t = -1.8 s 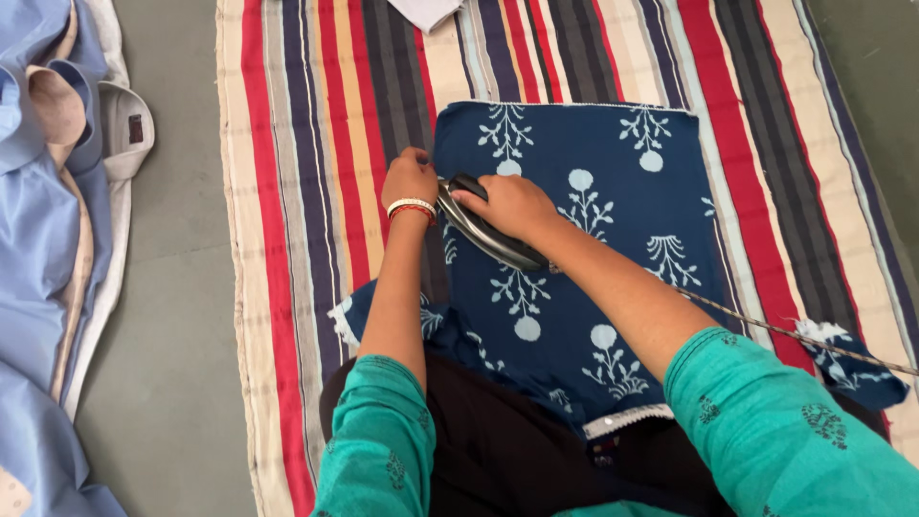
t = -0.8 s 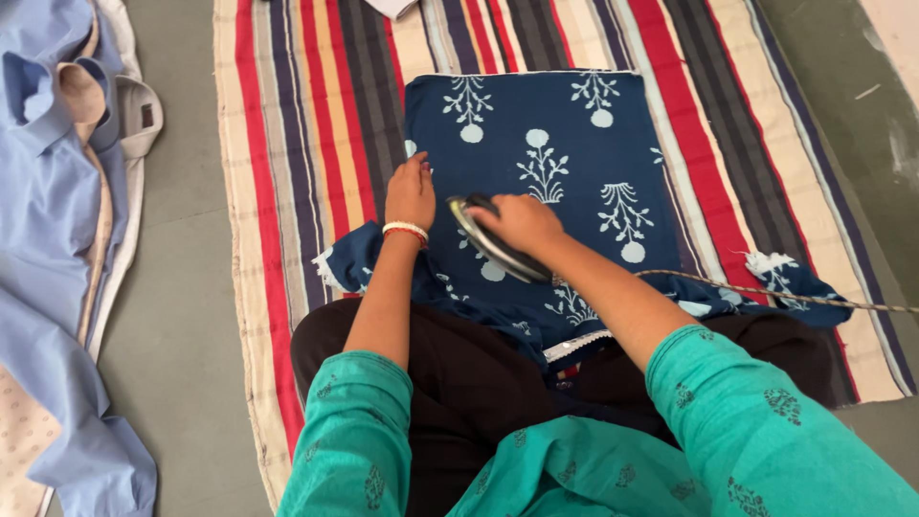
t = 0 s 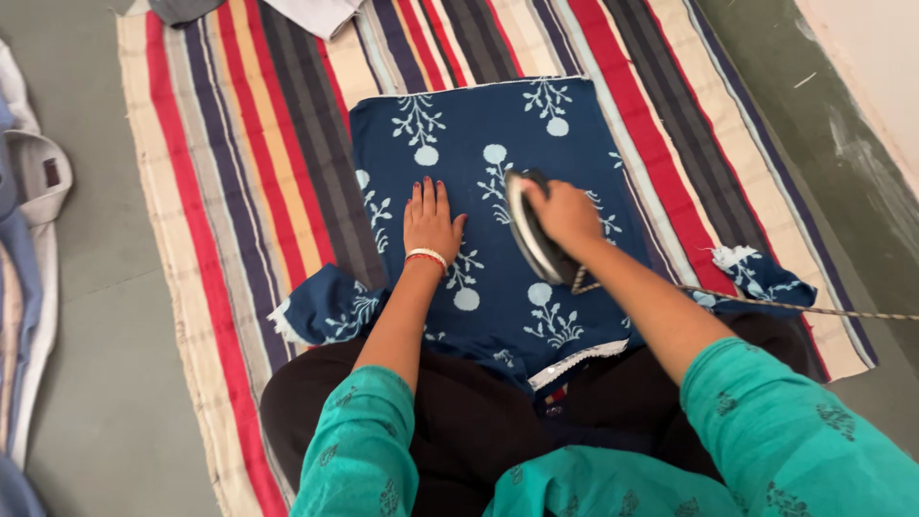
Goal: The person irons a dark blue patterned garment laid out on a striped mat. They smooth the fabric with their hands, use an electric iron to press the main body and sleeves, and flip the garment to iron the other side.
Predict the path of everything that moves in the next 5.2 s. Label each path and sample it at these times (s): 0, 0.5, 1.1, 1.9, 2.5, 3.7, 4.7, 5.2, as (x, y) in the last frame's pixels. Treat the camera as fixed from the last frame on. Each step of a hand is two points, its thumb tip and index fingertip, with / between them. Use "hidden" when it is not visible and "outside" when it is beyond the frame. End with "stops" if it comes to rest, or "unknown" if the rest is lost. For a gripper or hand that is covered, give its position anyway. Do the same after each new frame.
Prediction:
black and silver electric iron: (540, 230) (534, 184) (609, 212) (570, 251) (470, 258) (429, 225) (422, 207) (439, 255)
left hand: (464, 213)/(437, 181) (469, 223)/(438, 185) (471, 223)/(442, 185) (457, 230)/(433, 190) (419, 212)/(405, 184) (349, 182)/(346, 172) (358, 177)/(357, 170) (352, 179)/(353, 172)
right hand: (525, 179)/(546, 203) (520, 132)/(540, 157) (613, 154)/(628, 184) (562, 201)/(575, 230) (441, 225)/(472, 233) (390, 214)/(415, 200) (374, 180)/(405, 185) (389, 274)/(415, 255)

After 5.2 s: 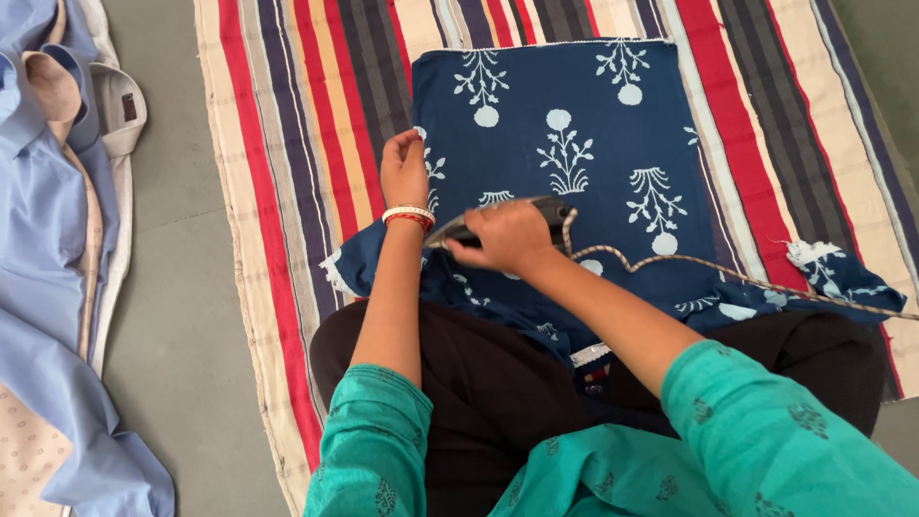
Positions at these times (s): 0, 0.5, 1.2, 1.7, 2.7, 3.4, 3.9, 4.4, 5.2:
black and silver electric iron: (503, 227) (513, 233) (504, 199) (494, 172) (500, 227) (557, 220) (600, 184) (592, 249) (665, 162)
dark blue floral garment: (557, 184) (558, 184) (579, 194) (566, 194) (561, 189) (555, 180) (551, 191) (571, 182) (571, 182)
left hand: (416, 140)/(416, 133) (418, 142)/(420, 137) (415, 137)/(416, 130) (412, 134)/(415, 125) (420, 176)/(411, 186) (429, 189)/(412, 193) (437, 174)/(412, 173) (535, 171)/(515, 156) (552, 233)/(535, 168)
right hand: (450, 243)/(477, 225) (463, 250)/(493, 233) (470, 224)/(492, 202) (447, 157)/(482, 156) (453, 214)/(489, 212) (510, 210)/(545, 211) (576, 138)/(605, 153) (574, 204)/(588, 228) (695, 106)/(686, 130)

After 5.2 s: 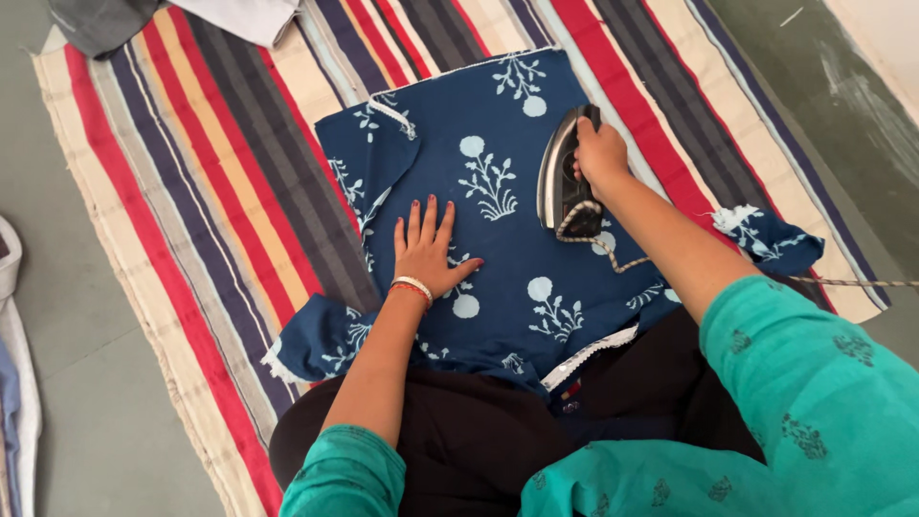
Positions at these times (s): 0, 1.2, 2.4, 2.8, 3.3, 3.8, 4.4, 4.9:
black and silver electric iron: (570, 172) (599, 211) (447, 277) (407, 274) (413, 318) (421, 317) (407, 299) (412, 321)
dark blue floral garment: (488, 215) (488, 215) (495, 227) (484, 237) (481, 243) stops
left hand: (480, 264)/(449, 204) (483, 255)/(443, 200) (371, 237)/(366, 227) (345, 222)/(342, 214) (328, 219)/(330, 214) stops
right hand: (582, 117)/(581, 140) (630, 156)/(620, 179) (427, 231)/(444, 250) (376, 238)/(401, 250) (377, 293)/(406, 294) (386, 298)/(413, 294) (363, 276)/(392, 272) (365, 311)/(391, 301)

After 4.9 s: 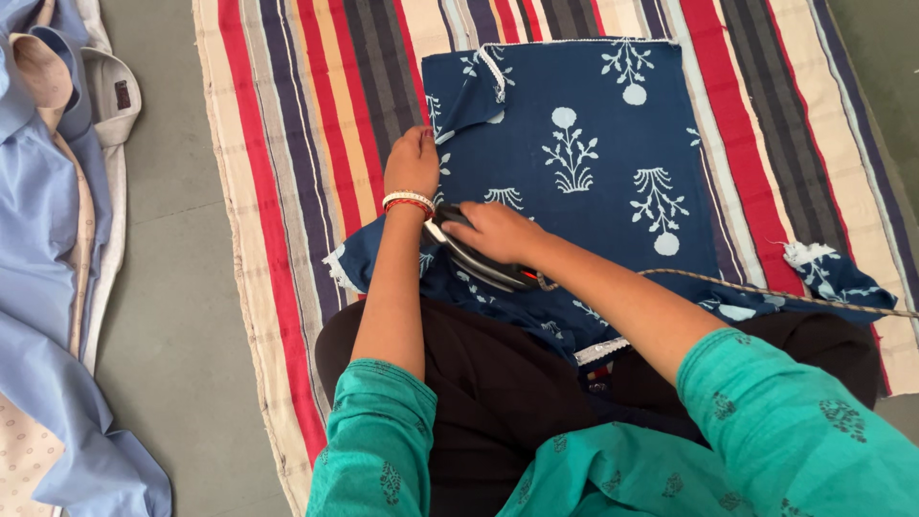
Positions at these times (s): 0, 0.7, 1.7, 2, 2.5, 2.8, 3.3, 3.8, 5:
black and silver electric iron: (482, 250) (469, 196) (530, 231) (581, 199) (622, 213) (586, 252) (580, 201) (671, 177) (689, 233)
dark blue floral garment: (569, 190) (569, 192) (565, 177) (543, 189) (563, 186) (569, 174) (582, 154) stops
left hand: (426, 132)/(428, 130) (423, 129)/(423, 119) (426, 134)/(430, 132) (443, 131)/(445, 129) (460, 129)/(461, 127) (475, 131)/(471, 128) (499, 151)/(494, 145) (553, 200)/(525, 143) (639, 248)/(619, 237)
right hand: (444, 227)/(465, 228) (430, 158)/(445, 160) (508, 197)/(522, 210) (571, 151)/(585, 172) (622, 163)/(634, 189) (575, 208)/(590, 228) (575, 151)/(583, 175) (691, 119)/(686, 151) (722, 178)/(711, 204)

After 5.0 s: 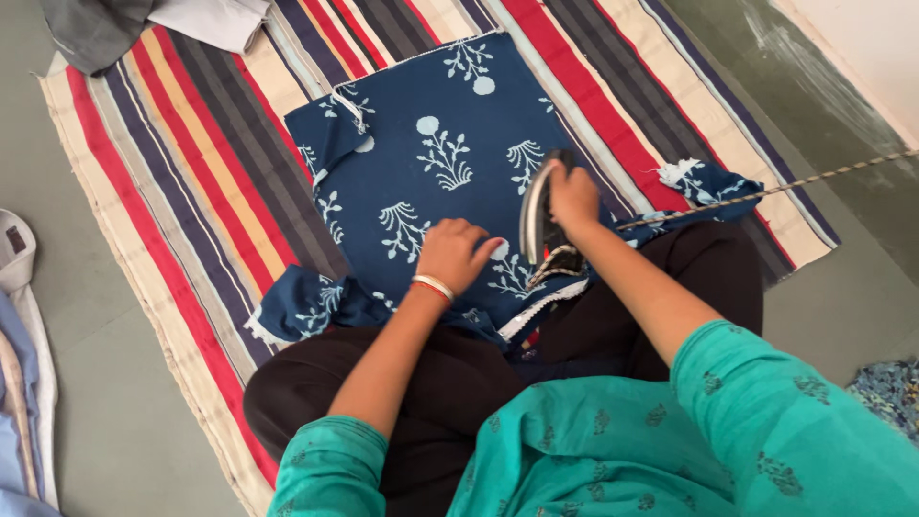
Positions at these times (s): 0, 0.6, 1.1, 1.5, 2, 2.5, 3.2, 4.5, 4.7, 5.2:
black and silver electric iron: (550, 215) (509, 169) (656, 6) outside outside outside outside (695, 6) (717, 24) (717, 24)
left hand: (496, 243)/(481, 238) (529, 254)/(510, 266) (570, 158)/(560, 159) (608, 177)/(571, 199) (631, 111)/(655, 99) (629, 106)/(594, 93) (690, 142)/(680, 129) (603, 158)/(604, 150) (607, 168)/(605, 160) (559, 212)/(558, 202)
right hand: (555, 161)/(559, 185) (493, 140)/(502, 149) (631, 75)/(656, 36) (668, 49)/(695, 21) (678, 36)/(701, 6) (666, 33)/(699, 5) (646, 51)/(677, 22) (658, 73)/(685, 59) (643, 86)/(657, 73) (683, 238)/(709, 204)

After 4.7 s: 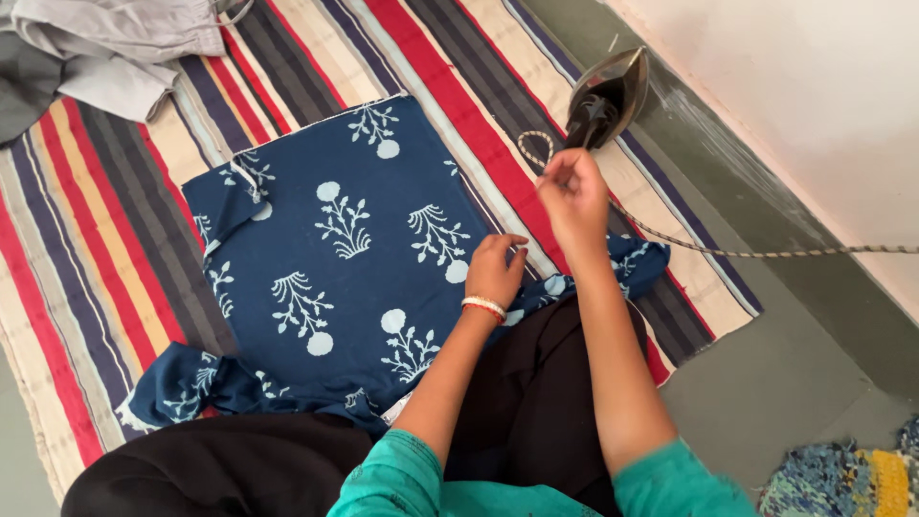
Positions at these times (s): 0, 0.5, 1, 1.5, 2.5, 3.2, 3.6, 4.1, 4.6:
dark blue floral garment: (345, 261) (345, 261) (345, 261) (367, 257) (346, 270) (339, 278) (336, 267) (363, 199) (186, 94)
left hand: (523, 250)/(523, 242) (475, 295)/(475, 284) (425, 370)/(413, 360) (380, 367)/(375, 357) (280, 337)/(269, 320) (270, 358)/(259, 337) (187, 346)/(185, 323) (172, 148)/(170, 140) outside
right hand: (538, 181)/(549, 170) (458, 397)/(465, 371) (391, 437)/(382, 391) (524, 331)/(501, 294) (480, 347)/(469, 327) (546, 215)/(539, 203) (561, 212)/(546, 181) (443, 43)/(432, 36) outside

